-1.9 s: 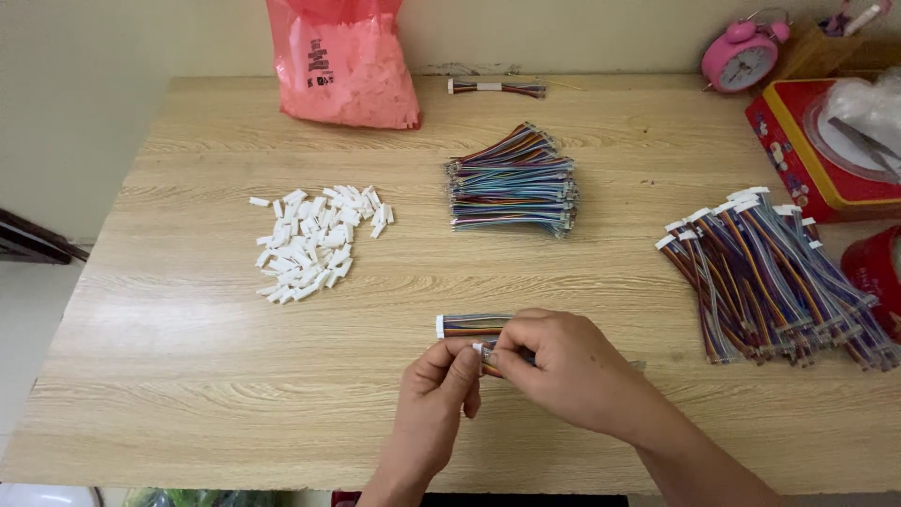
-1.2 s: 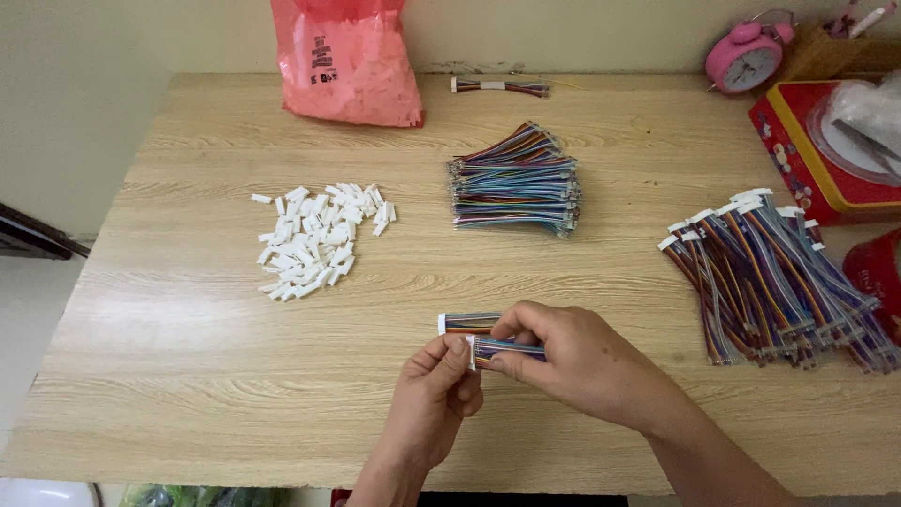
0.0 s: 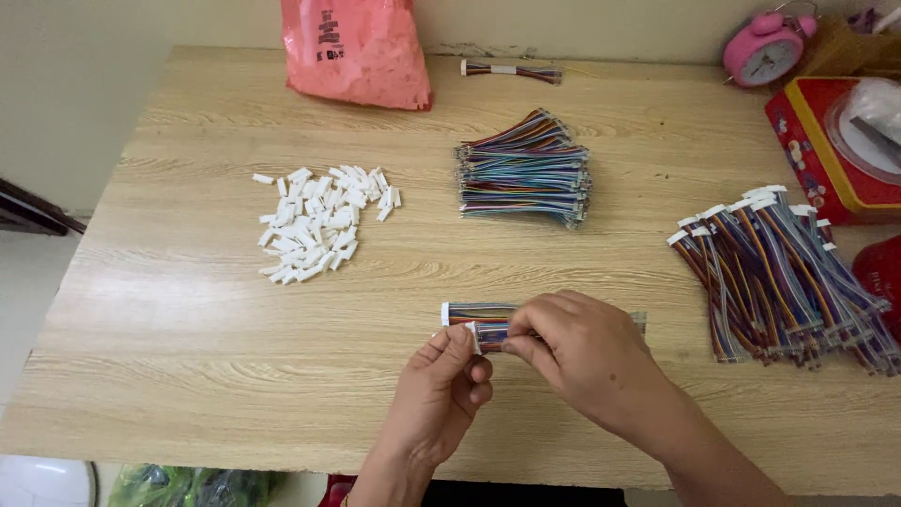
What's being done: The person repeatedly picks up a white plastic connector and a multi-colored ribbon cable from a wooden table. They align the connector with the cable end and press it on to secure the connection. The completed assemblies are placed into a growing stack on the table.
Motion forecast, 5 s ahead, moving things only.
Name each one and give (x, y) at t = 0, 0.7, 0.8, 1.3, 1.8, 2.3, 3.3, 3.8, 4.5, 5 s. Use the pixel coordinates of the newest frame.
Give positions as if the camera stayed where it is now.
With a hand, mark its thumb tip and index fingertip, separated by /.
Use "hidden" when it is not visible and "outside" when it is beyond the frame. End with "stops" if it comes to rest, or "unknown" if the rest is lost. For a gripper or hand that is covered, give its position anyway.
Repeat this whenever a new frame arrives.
white plastic connector: (472, 337) (476, 339) (477, 339) (483, 339) (489, 337) (477, 342) (443, 313) hidden hidden hidden
multi-colored ribbon cable: (558, 331) (564, 341) (559, 341) (553, 344) (564, 343) (552, 348) (507, 331) stops
multi-colored ribbon cable: hidden hidden hidden hidden hidden hidden hidden (525, 141) (474, 227) (468, 280)
left hand: (461, 328)/(476, 334) (468, 332)/(480, 342) (470, 333)/(482, 345) (477, 338)/(493, 343) (487, 342)/(499, 344) (470, 339)/(485, 342) (443, 321)/(432, 299) unknown
right hand: (509, 346)/(523, 333) (508, 348)/(523, 335) (507, 349)/(519, 335) (509, 346)/(516, 350) (506, 348)/(508, 348) (497, 345)/(500, 347) (578, 170)/(580, 164) (562, 150)/(572, 137) (540, 258)/(526, 256) (526, 316)/(520, 284)

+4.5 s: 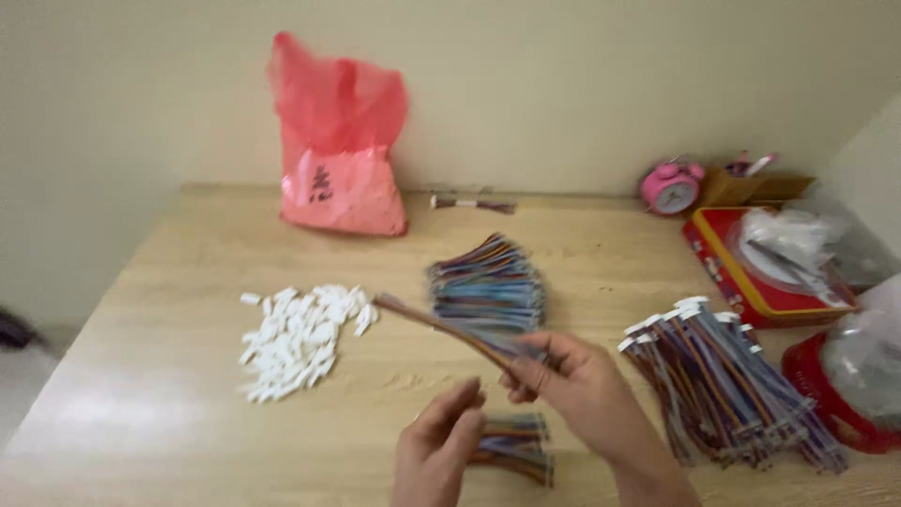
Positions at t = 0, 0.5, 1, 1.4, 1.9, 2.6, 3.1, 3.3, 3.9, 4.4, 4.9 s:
multi-colored ribbon cable: (462, 334) (455, 384) (454, 389) (466, 390) (488, 408) (502, 414) (526, 421) (526, 422) (506, 422) (506, 409) (507, 377)
left hand: (472, 415)/(472, 382) (485, 409)/(499, 411) (467, 397)/(480, 407) (387, 365)/(397, 374) (450, 391)/(458, 401) (459, 400)/(467, 397) (462, 406)/(478, 403) (460, 407)/(473, 407) (442, 400)/(464, 407) (446, 395)/(451, 401) (385, 307)/(367, 298)
right hand: (522, 364)/(510, 361) (510, 421)/(504, 387) (509, 422)/(510, 386) (530, 411)/(533, 371) (470, 406)/(468, 385) (475, 413)/(465, 406) (488, 423)/(484, 419) (488, 429)/(487, 437) (467, 421)/(457, 425) (469, 407)/(461, 412) (474, 367)/(470, 374)

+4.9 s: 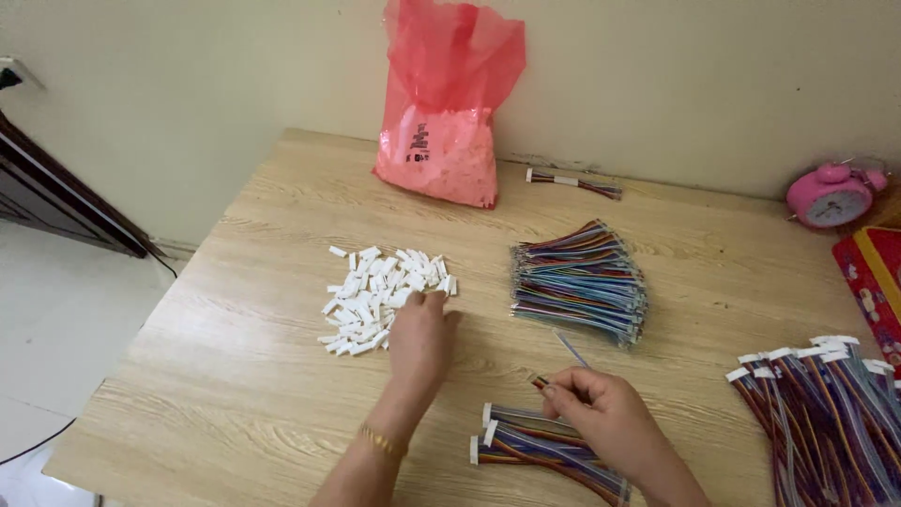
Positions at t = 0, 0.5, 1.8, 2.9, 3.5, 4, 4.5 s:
multi-colored ribbon cable: (588, 411) (595, 412) (622, 487) (639, 486) (651, 489) stops
left hand: (462, 312)/(443, 300) (442, 307)/(438, 306) (543, 471)/(555, 434) (523, 457)/(539, 426) (527, 463)/(543, 431) stops
right hand: (553, 393)/(546, 399) (555, 393)/(550, 403) (574, 466)/(563, 473) (570, 495)/(578, 501) (579, 503)/(578, 502) stops

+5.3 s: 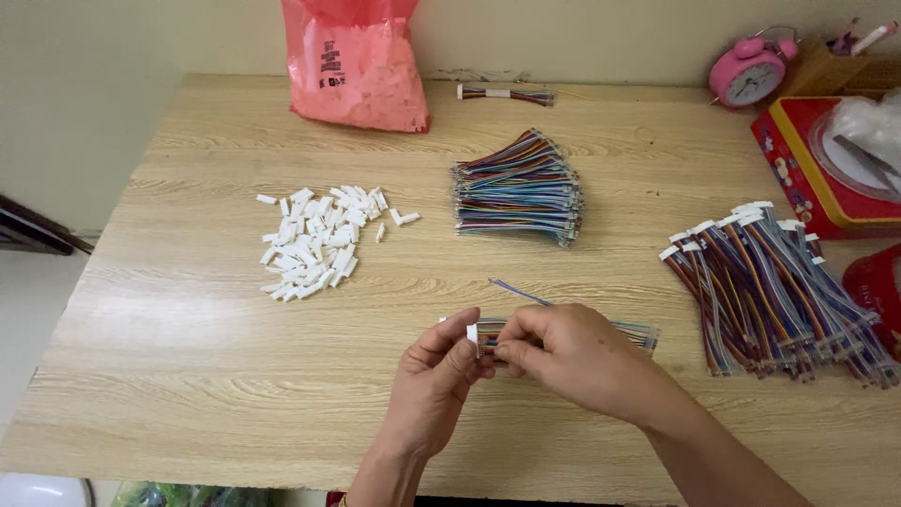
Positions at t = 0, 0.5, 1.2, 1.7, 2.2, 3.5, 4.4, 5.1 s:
multi-colored ribbon cable: (567, 335) (576, 330) (578, 329) (579, 327) (578, 327) (563, 332) (505, 309) (497, 293)
white plastic connector: (472, 335) (475, 334) (476, 335) (476, 332) (478, 330) (475, 324) (421, 305) hidden
left hand: (467, 344)/(476, 317) (474, 344)/(480, 323) (474, 343)/(487, 344) (470, 337)/(486, 340) (477, 340)/(491, 340) (472, 335)/(483, 326) (418, 314)/(431, 305) (491, 303)/(486, 288)
right hand: (501, 353)/(505, 349) (505, 348)/(510, 343) (502, 347)/(514, 346) (506, 347)/(510, 340) (501, 347)/(510, 344) (492, 343)/(500, 353) (559, 292)/(559, 268) (531, 305)/(532, 322)

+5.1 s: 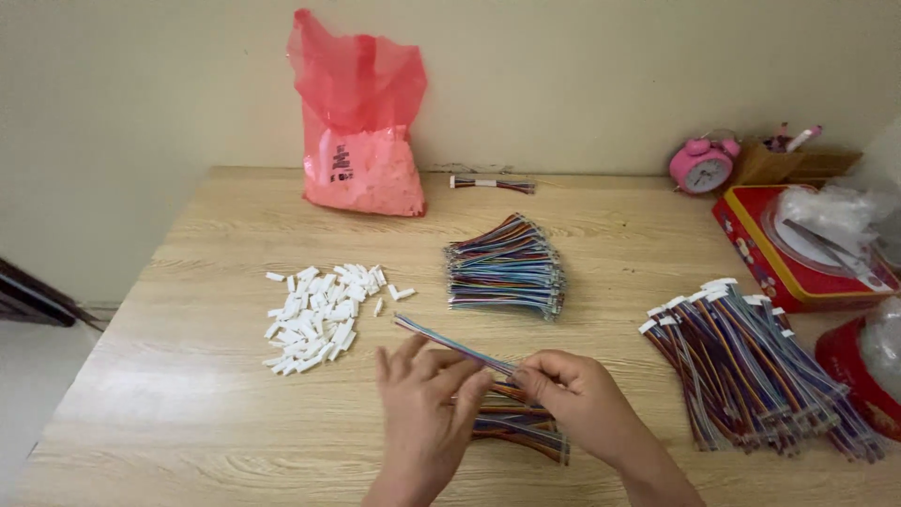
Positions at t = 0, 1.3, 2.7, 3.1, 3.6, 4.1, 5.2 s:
multi-colored ribbon cable: (486, 362) (480, 375) (526, 400) (529, 401) (532, 400) stops
left hand: (479, 373)/(475, 358) (481, 372)/(490, 378) (483, 383)/(496, 385) (477, 382)/(485, 382) (478, 382)/(489, 385) stops
right hand: (518, 374)/(520, 390) (516, 393)/(519, 403) (499, 392)/(505, 392) (506, 393)/(507, 399) (507, 390)/(504, 395) (513, 391)/(507, 397) (517, 394)/(513, 402)

